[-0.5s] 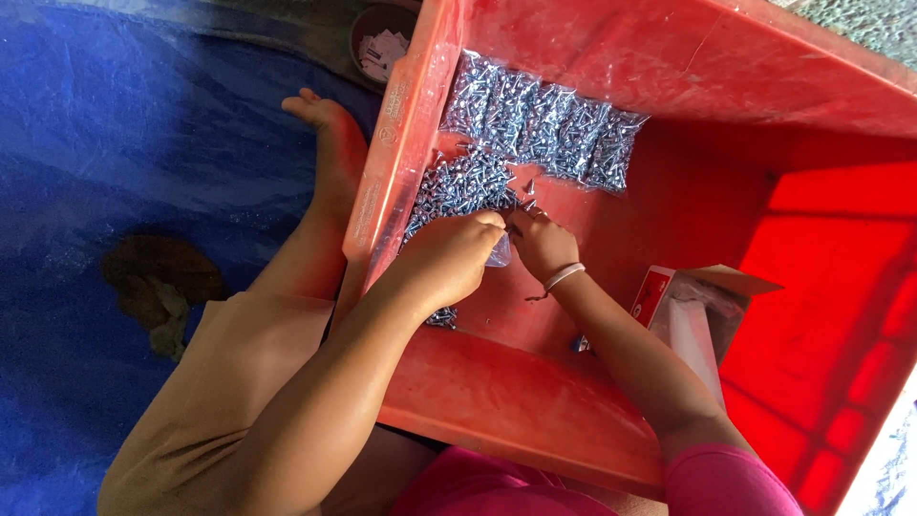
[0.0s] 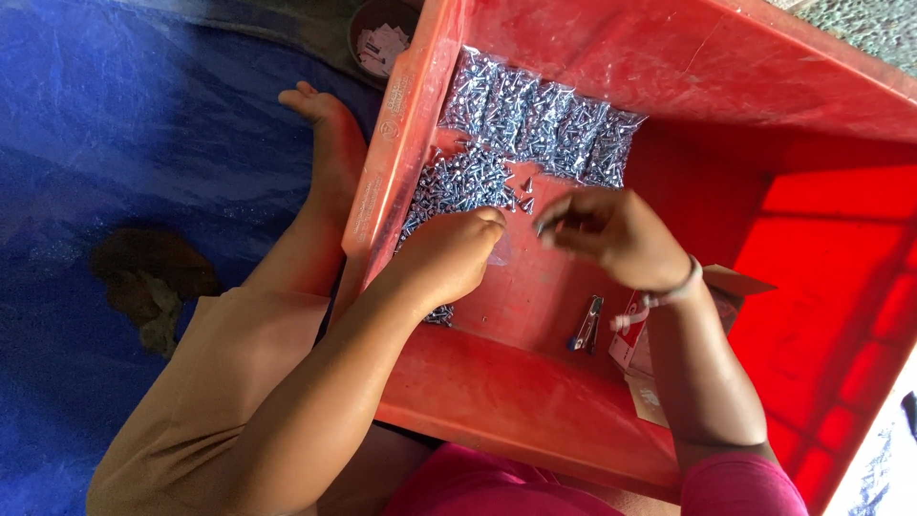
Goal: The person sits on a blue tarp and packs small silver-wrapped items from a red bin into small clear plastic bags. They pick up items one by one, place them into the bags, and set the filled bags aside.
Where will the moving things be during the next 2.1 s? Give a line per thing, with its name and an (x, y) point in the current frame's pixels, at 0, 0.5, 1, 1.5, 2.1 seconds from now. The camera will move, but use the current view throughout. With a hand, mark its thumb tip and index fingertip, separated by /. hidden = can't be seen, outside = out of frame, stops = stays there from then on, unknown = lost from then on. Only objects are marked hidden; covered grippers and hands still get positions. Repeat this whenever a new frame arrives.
small silver item: (539, 228) (508, 239) hidden hidden hidden
small silver item: hidden hidden (529, 210) (538, 200) (530, 190)
right hand: (544, 241)/(532, 224) (514, 249)/(504, 234) (528, 221)/(529, 204) (544, 217)/(535, 197) (529, 199)/(533, 186)

